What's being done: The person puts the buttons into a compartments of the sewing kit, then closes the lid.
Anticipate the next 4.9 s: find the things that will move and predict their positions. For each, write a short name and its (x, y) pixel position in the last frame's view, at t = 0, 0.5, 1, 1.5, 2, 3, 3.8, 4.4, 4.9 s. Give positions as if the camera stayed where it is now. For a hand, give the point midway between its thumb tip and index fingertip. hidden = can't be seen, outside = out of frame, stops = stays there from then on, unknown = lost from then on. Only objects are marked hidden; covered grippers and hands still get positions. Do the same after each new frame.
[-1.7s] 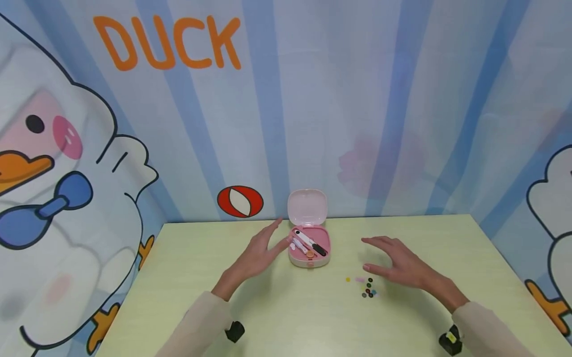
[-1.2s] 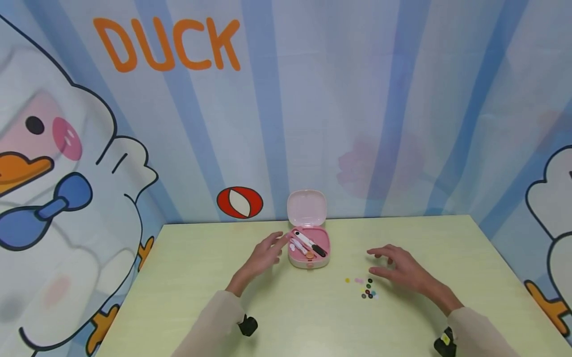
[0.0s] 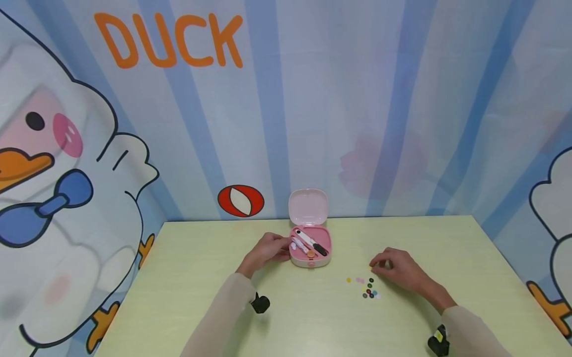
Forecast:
orange button: (371, 269) (368, 267) (371, 271) (363, 266) (342, 250) (328, 243) stops
right hand: (364, 261) (362, 261) (363, 262) (356, 255) (337, 243) (321, 235) (349, 251) (365, 274) (367, 277)

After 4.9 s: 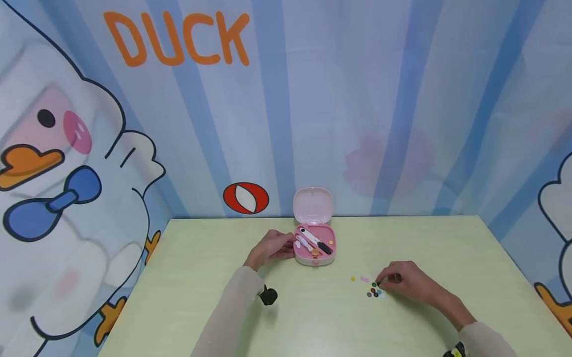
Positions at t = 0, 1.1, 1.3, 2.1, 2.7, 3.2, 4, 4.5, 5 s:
black button: (378, 284) (364, 263) (357, 259) (332, 240) stops
right hand: (371, 276) (358, 255) (351, 252) (326, 234) (322, 233) (329, 229) (358, 259) (365, 274) (366, 277)

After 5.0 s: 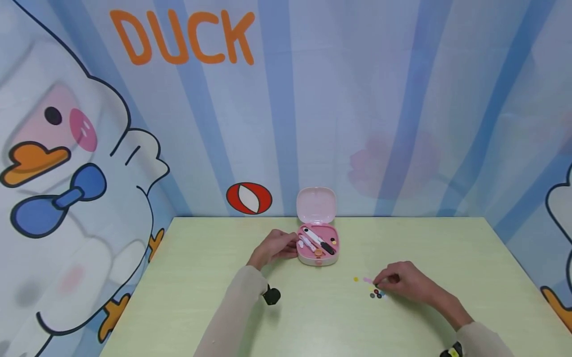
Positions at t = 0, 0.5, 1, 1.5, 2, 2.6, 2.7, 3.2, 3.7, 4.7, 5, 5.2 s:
dark gray button: (376, 286) (379, 287) (365, 272) (344, 253) (333, 237) (329, 236) stops
right hand: (369, 278) (370, 276) (357, 263) (339, 246) (328, 231) (323, 230) (323, 230) (321, 228) (329, 226) (365, 268) (371, 281) (372, 286)

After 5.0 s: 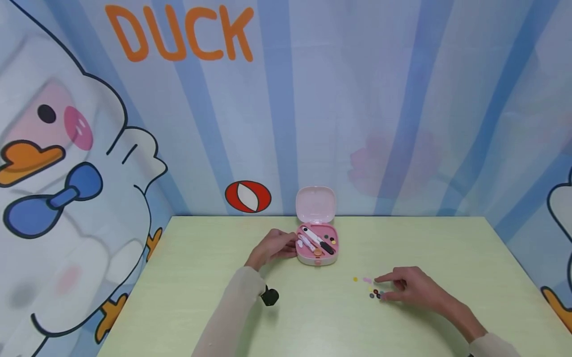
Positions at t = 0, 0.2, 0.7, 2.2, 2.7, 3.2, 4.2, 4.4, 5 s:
white button: (383, 297) (383, 297) (382, 296) (376, 286) (358, 264) (339, 240) (330, 233) stops
right hand: (370, 282) (371, 287) (372, 288) (369, 279) (353, 256) (336, 236) (325, 229) (324, 228) (335, 225)

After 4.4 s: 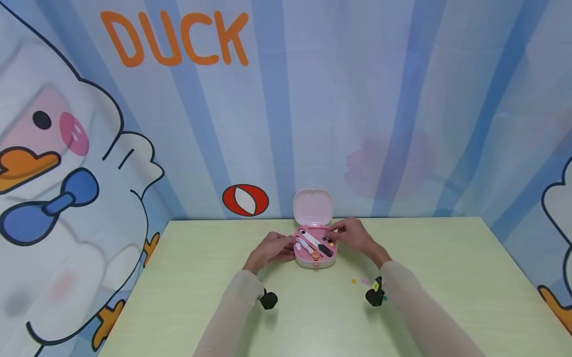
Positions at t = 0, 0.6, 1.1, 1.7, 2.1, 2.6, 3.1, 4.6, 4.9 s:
blue button: (384, 298) (384, 298) (384, 298) (384, 298) (384, 298) (384, 297) (384, 298) (329, 242) (329, 241)
right hand: (322, 230) (333, 227) (352, 243) (372, 279) (375, 287) (375, 289) (374, 286) (325, 236) (323, 236)

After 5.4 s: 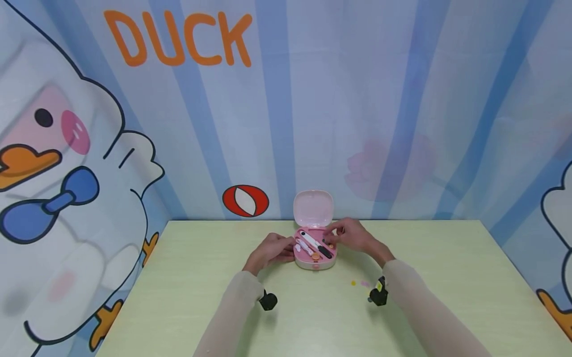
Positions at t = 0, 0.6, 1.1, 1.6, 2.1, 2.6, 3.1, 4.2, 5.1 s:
black button: (377, 300) (377, 300) (377, 300) (377, 300) (375, 299) (376, 300) (372, 290) (332, 242) (325, 238)
right hand: (321, 233) (338, 237) (359, 261) (371, 287) (367, 292) (368, 292) (365, 281) (326, 238) (319, 229)

